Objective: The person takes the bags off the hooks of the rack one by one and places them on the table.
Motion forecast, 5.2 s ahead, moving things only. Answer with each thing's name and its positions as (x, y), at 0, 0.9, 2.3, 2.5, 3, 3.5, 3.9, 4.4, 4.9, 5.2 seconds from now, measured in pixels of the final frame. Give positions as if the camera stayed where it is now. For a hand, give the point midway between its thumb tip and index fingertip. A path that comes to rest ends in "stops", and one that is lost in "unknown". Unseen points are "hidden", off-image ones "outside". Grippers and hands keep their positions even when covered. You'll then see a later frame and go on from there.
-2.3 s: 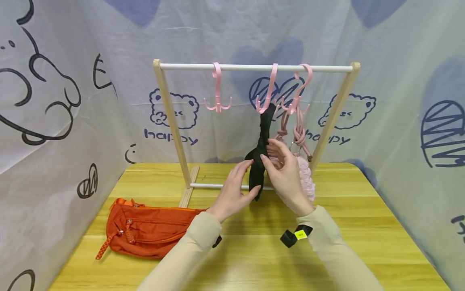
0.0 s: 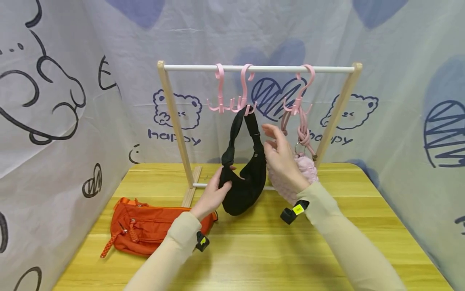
black crescent bag: (243, 191) (240, 198) (245, 189) (244, 184) (246, 187) (246, 185) (246, 186) (247, 186) (245, 182) (241, 181)
left hand: (232, 173) (225, 174) (230, 145) (233, 137) (237, 121) (240, 115) (240, 113) (239, 110) (239, 109) (239, 106)
right hand: (261, 134) (254, 141) (250, 140) (251, 133) (251, 113) (252, 107) stops

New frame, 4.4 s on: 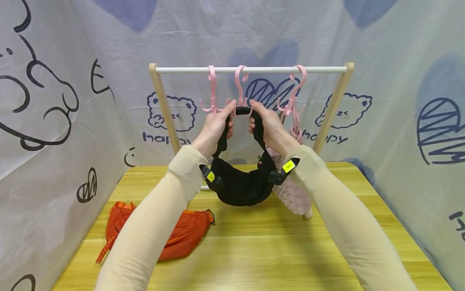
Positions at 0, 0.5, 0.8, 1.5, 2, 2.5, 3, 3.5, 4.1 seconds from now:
black crescent bag: (243, 187) (240, 183) (237, 182) (233, 180) (237, 181) (237, 189) stops

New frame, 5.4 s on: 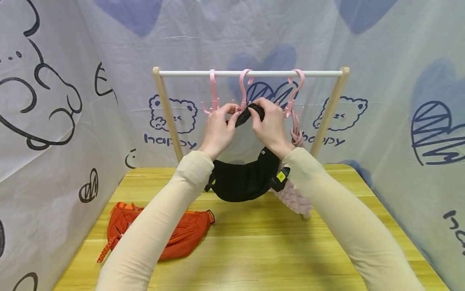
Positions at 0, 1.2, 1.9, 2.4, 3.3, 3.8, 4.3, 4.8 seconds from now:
black crescent bag: (243, 181) (243, 179) (241, 189) (241, 196) (247, 200) (248, 203) stops
pink plastic multi-prong hook: (244, 93) (243, 92) (232, 92) stops
left hand: (238, 112) (238, 113) (234, 116) (230, 122) (227, 158) (221, 177) (218, 189) (216, 188)
right hand: (248, 109) (248, 110) (247, 127) (244, 133) (243, 139) (244, 141) (246, 146) (250, 154)

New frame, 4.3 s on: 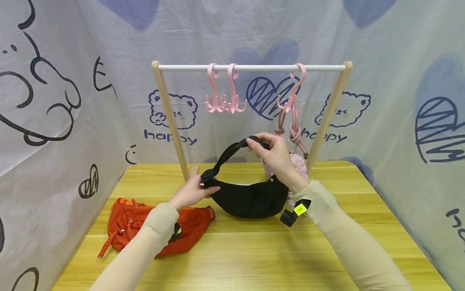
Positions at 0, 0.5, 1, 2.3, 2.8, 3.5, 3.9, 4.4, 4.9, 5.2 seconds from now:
black crescent bag: (248, 200) (251, 201) (250, 202) (245, 203) (245, 203) (247, 202) (246, 199) (237, 197) (228, 193) (227, 194)
left hand: (218, 185) (216, 185) (212, 189) (204, 172) (210, 179) (219, 191) (217, 186) (205, 182) (195, 181) (194, 182)
right hand: (246, 143) (250, 151) (249, 161) (244, 177) (246, 181) (248, 182) (250, 184) (252, 182) (255, 177) (257, 174)

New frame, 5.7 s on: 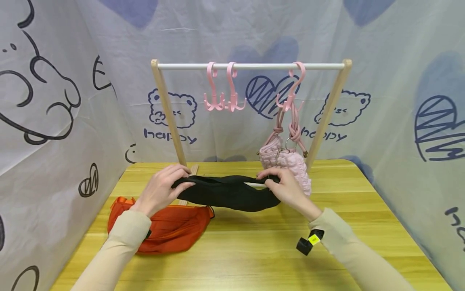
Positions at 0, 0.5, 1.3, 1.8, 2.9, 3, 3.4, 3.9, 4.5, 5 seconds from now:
black crescent bag: (227, 194) (228, 197) (224, 197) (225, 196) (224, 226) (225, 228) (229, 238) (240, 244) (248, 248) (251, 248)
orange waist bag: (158, 230) (158, 230) (158, 230) (158, 230) (158, 230) (158, 230) (158, 230) (158, 230) (158, 230) (150, 219)
left hand: (193, 181) (193, 185) (188, 182) (188, 177) (192, 199) (193, 201) (201, 205) (212, 207) (200, 204) (192, 222)
right hand: (259, 177) (260, 174) (251, 191) (252, 185) (253, 190) (253, 192) (259, 201) (268, 210) (278, 213) (281, 212)

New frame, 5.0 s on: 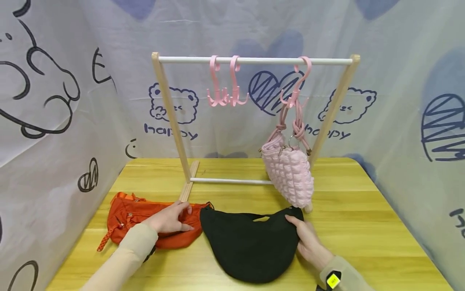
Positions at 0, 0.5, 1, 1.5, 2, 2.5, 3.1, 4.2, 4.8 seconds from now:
orange waist bag: (150, 217) (148, 224) (145, 226) (146, 225) (144, 228) stops
left hand: (192, 219) (188, 222) (184, 225) (184, 225) (183, 225) (185, 222) (226, 224) (224, 223) (230, 204)
right hand: (282, 210) (283, 209) (282, 209) (286, 209) (287, 209) (295, 211) (262, 232) (248, 244) (253, 229)

